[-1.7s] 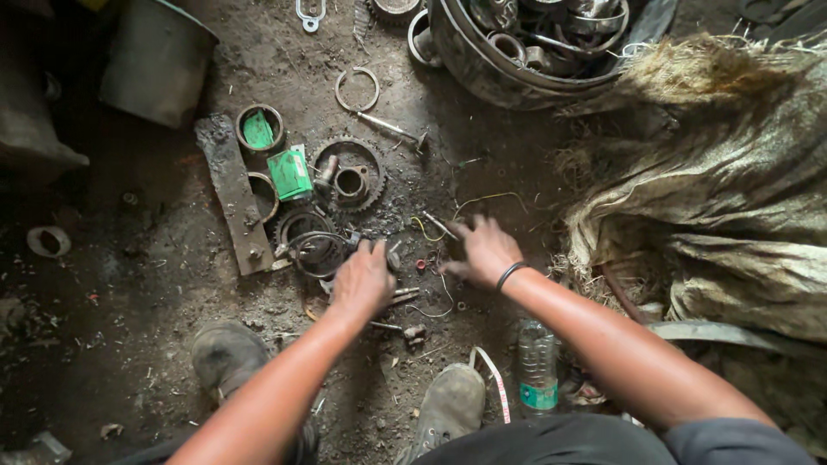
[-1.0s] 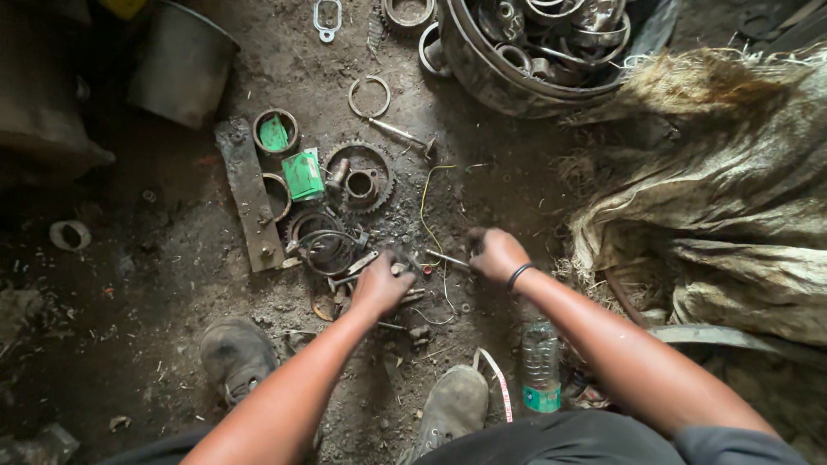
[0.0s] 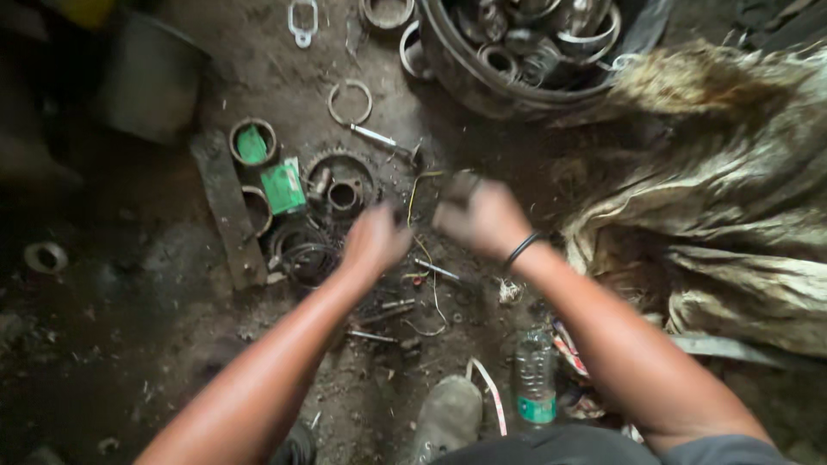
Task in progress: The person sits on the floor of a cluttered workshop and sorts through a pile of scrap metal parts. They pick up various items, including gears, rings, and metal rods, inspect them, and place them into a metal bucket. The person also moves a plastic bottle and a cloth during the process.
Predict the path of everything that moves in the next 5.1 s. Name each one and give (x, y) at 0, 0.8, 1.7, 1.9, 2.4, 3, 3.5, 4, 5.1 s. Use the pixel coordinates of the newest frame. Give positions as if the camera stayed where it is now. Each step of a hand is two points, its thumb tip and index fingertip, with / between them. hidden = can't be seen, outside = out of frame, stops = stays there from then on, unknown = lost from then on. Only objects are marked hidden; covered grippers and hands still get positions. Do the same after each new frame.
small green box: (284, 187) (284, 187) (284, 187) (284, 187) (284, 187) (284, 187) (284, 187) (284, 187) (356, 220)
large gear with hub: (341, 190) (341, 190) (341, 190) (341, 190) (341, 190) (341, 190) (341, 190) (341, 190) (397, 218)
bunch of dark gears and rings: (308, 253) (308, 253) (309, 279) (308, 274) (297, 274) (335, 281) (513, 74) outside outside
bunch of metal rods and valves: (389, 316) (378, 329) (386, 359) (394, 363) (405, 354) (401, 278) (583, 43) (483, 22) (483, 22)
left hand: (412, 228)/(396, 213) (360, 327)/(360, 312) (300, 273)/(299, 260) (291, 276)/(302, 251) (300, 287)/(297, 277) (338, 291)/(324, 286) (530, 23)/(514, 63) (382, 62)/(379, 67) (346, 219)/(349, 216)
right hand: (453, 216)/(464, 204) (395, 317)/(398, 312) (409, 371)/(402, 364) (410, 371)/(403, 365) (416, 361)/(417, 355) (408, 286)/(404, 286) (579, 11)/(563, 20) (527, 17)/outside (407, 215)/(395, 190)

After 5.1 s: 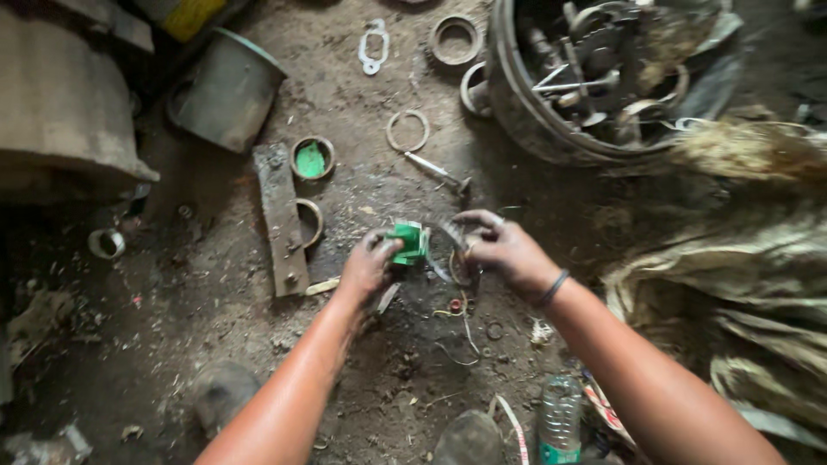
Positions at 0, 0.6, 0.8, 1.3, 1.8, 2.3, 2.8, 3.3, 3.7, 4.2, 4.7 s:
small green box: (408, 243) (531, 68) stops
large gear with hub: (455, 251) (644, 34) (644, 58) stops
steel engine valve: (438, 172) (438, 172) (438, 172) (423, 167) (429, 207) hidden hidden hidden hidden hidden hidden
small flat metal lever: (386, 298) (386, 298) (386, 298) (386, 298) (386, 298) (392, 297) (397, 296) (431, 292) hidden hidden hidden
rusty metal stud fitting: (368, 334) (368, 334) (368, 334) (371, 327) (374, 319) (513, 203) hidden hidden hidden hidden hidden
left hand: (398, 241)/(401, 238) (532, 109)/(507, 80) (377, 236)/(365, 223) (396, 271)/(396, 256) (373, 330)/(366, 318) (533, 171)/(523, 172) (400, 308)/(383, 297) (442, 299)/(437, 287) (348, 277)/(350, 272) (365, 312)/(371, 287) (379, 369)/(381, 352)
right hand: (464, 248)/(454, 222) (587, 74)/(595, 55) (436, 243)/(424, 236) (448, 191)/(443, 162) (448, 221)/(446, 208) (634, 88)/(648, 54) (481, 208)/(480, 182) (436, 274)/(428, 271) (634, 96)/(607, 102) (462, 335)/(451, 324) (453, 336)/(456, 318)

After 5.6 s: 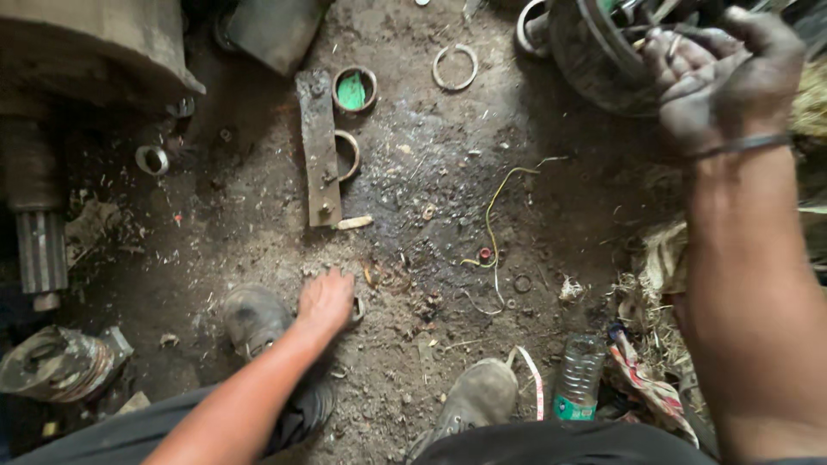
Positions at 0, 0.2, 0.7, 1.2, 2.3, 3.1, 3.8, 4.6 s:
flat rusty metal bar: (319, 149) (319, 149) (319, 151) (338, 138) outside stops
grey canister with green end: (275, 28) (275, 28) (275, 28) (275, 28) (275, 28) (275, 28) (298, 9) (328, 53)
thick metal sleeve ring: (342, 155) (342, 155) (342, 155) (342, 155) (342, 145) outside stops
bent metal loop clamp: (353, 309) (377, 295) (558, 103) hidden hidden hidden hidden hidden
left hand: (343, 294)/(344, 287) (362, 290)/(361, 285) (388, 180)/(362, 157) (373, 182)/(376, 190) (367, 159)/(321, 122) outside outside (363, 28)/outside
right hand: (726, 14)/(673, 18) (693, 36)/(636, 38) (585, 103)/(579, 106) (474, 204)/(466, 209) (629, 78)/(639, 59) (534, 160)/(536, 145) (485, 65)/(495, 36) (468, 73)/(484, 70)

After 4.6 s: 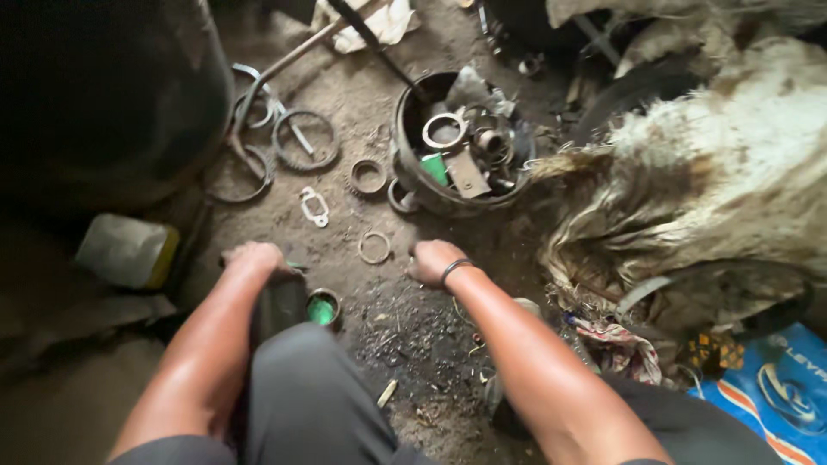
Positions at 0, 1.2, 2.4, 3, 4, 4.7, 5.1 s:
grey canister with green end: (278, 304) (434, 162) (503, 136) stops
thick metal sleeve ring: (322, 307) (322, 307) (372, 293) (369, 155) hidden hidden hidden
dark toothed gear wheel: hidden hidden (202, 338) (202, 338) hidden (424, 107) (405, 117)
left hand: (301, 273)/(270, 256) (437, 145)/(397, 105) (355, 221)/(346, 227) (253, 291)/(233, 291) (321, 245)/(318, 249) (322, 255)/(318, 252) (331, 277)/(307, 254)
right hand: (412, 270)/(414, 258) (460, 168)/(468, 133) (375, 308)/(360, 263) (351, 196)/(358, 161) (369, 247)/(375, 246) (442, 93)/(444, 79) (405, 123)/(407, 114)

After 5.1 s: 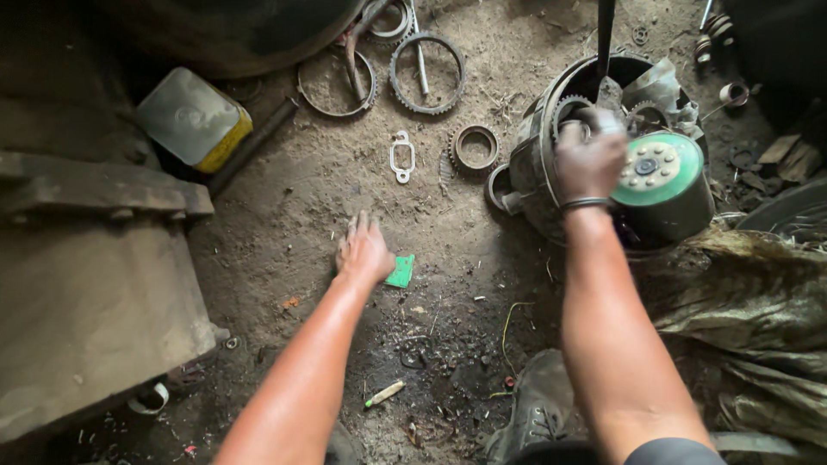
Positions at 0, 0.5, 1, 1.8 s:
dark toothed gear wheel: (578, 123) (631, 105) (565, 146) (565, 146)
right hand: (568, 129)/(575, 118) (671, 93)/(676, 75) (460, 158)/(465, 142) (489, 113)/(497, 105)

